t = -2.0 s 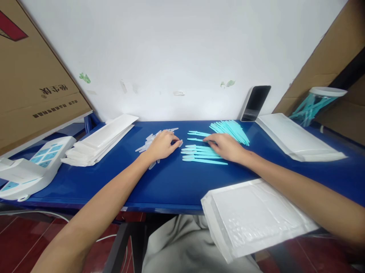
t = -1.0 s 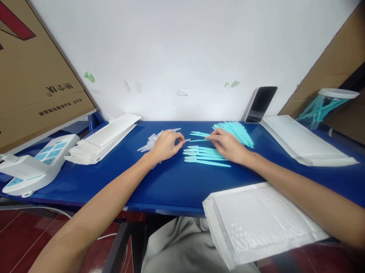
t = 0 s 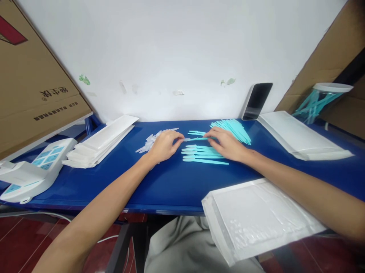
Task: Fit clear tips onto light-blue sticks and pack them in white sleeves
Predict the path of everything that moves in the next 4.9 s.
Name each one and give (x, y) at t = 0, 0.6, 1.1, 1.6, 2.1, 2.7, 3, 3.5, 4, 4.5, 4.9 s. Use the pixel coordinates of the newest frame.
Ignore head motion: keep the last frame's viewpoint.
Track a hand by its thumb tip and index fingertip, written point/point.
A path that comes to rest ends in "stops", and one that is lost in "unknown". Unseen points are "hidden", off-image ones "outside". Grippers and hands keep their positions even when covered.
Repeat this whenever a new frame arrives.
light-blue stick: (199, 139) (199, 140) (198, 147) hidden hidden hidden hidden hidden hidden hidden hidden
light-blue stick: (198, 134) (198, 134) (198, 134) (199, 134) (200, 138) (202, 141) (201, 137) (200, 135) (199, 137) (200, 139) (202, 141)
clear plastic tip: hidden hidden hidden hidden (185, 145) (181, 139) (174, 135) (181, 133) (186, 136) (190, 139) (195, 140)
left hand: (183, 140)/(184, 140) (187, 137)/(189, 137) (179, 141)/(178, 129) (182, 143)/(183, 135) (184, 146)/(185, 144) (179, 139)/(184, 136) (181, 135)/(181, 135) (185, 135)/(181, 135) (186, 137)/(184, 137) (188, 142)/(189, 140) (189, 143)/(195, 141)
right hand: (209, 139)/(202, 139) (205, 141)/(199, 140) (202, 149)/(198, 148) (208, 140)/(202, 140) (212, 141)/(206, 140) (214, 140)/(206, 140) (211, 137)/(208, 138) (210, 136)/(206, 136) (208, 137)/(205, 140) (207, 140)/(203, 140) (205, 143)/(201, 142)

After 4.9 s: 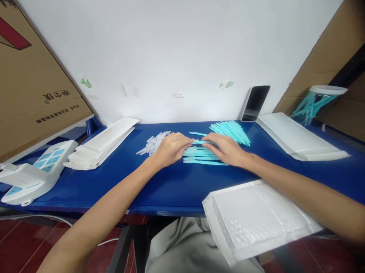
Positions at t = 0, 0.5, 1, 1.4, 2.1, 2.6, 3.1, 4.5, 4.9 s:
clear plastic tip: hidden hidden hidden hidden hidden (177, 144) (179, 145) (184, 137) (183, 137)
left hand: (189, 145)/(194, 143) (171, 138)/(171, 131) (179, 147)/(179, 139) (180, 147)/(181, 142) (182, 150)/(183, 143) (173, 143)/(179, 143) (178, 144)/(179, 146) (181, 139)/(182, 139) (183, 138)/(181, 140)
right hand: (204, 144)/(200, 144) (205, 147)/(201, 147) (205, 148)/(200, 145) (203, 151)/(201, 150) (204, 144)/(201, 141) (204, 142)/(203, 146) (206, 142)/(204, 148) (215, 142)/(205, 138) (214, 134)/(207, 132)

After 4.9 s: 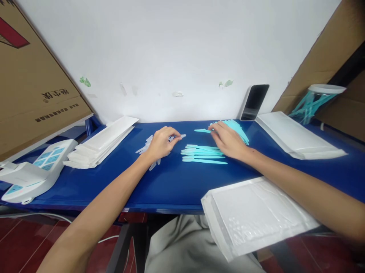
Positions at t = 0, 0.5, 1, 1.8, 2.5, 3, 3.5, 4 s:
light-blue stick: (205, 131) (201, 138) (200, 138) (201, 137) (200, 139) (202, 142) (201, 137) (197, 146)
clear plastic tip: (182, 136) (188, 138) (186, 141) (189, 138) (190, 140) (194, 142) (193, 137) (190, 146)
left hand: (182, 137)/(180, 139) (189, 142)/(187, 140) (189, 143)/(188, 140) (191, 143)/(190, 139) (192, 143)/(193, 141) (195, 143)/(196, 142) (186, 142)/(189, 136) (186, 143)/(189, 138)
right hand: (213, 133)/(207, 131) (205, 140)/(205, 141) (205, 139)/(206, 140) (205, 139)/(205, 139) (204, 141)/(203, 141) (201, 143)/(200, 143) (206, 141)/(202, 139) (201, 149)/(198, 147)

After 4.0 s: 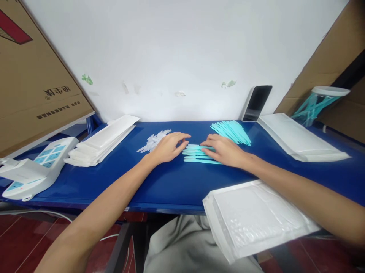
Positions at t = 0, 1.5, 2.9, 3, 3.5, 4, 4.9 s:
left hand: (188, 142)/(191, 138) (184, 143)/(175, 149) (193, 164)/(196, 148) (196, 169)/(199, 149) (195, 167)/(200, 148) (194, 161)/(197, 149) (194, 160)/(198, 147)
right hand: (203, 149)/(200, 147) (205, 153)/(199, 151) (203, 164)/(203, 157) (204, 164)/(204, 158) (204, 162)/(204, 159) (204, 160)/(202, 156) (203, 155)/(198, 150)

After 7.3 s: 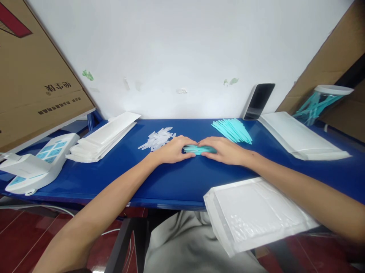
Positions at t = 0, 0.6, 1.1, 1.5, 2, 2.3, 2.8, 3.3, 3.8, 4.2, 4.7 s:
right hand: (203, 154)/(196, 149) (204, 151)/(199, 149) (203, 149)/(197, 146) (198, 153)/(197, 145) (198, 153)/(205, 149) (198, 155)/(205, 149) (199, 155)/(203, 151) (200, 157)/(202, 151) (201, 157)/(204, 153) stops

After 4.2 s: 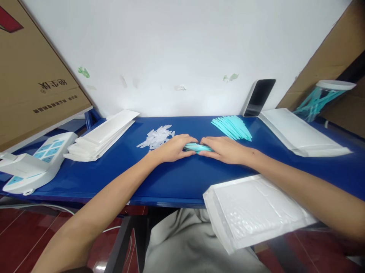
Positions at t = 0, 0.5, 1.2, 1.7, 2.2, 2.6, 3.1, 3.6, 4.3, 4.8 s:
left hand: (196, 153)/(198, 145) (195, 153)/(196, 147) (198, 153)/(200, 143) (195, 148)/(201, 142) (195, 148)/(205, 139) (195, 133)/(202, 126) (199, 123)/(210, 129) (207, 128)/(214, 136) (208, 131)/(215, 141) (210, 132)/(219, 135)
right hand: (200, 154)/(204, 151) (200, 154)/(204, 150) (201, 151)/(201, 145) (203, 149)/(200, 147) (206, 152)/(201, 144) (201, 152)/(203, 151) (199, 152)/(192, 144) (200, 150)/(198, 144) stops

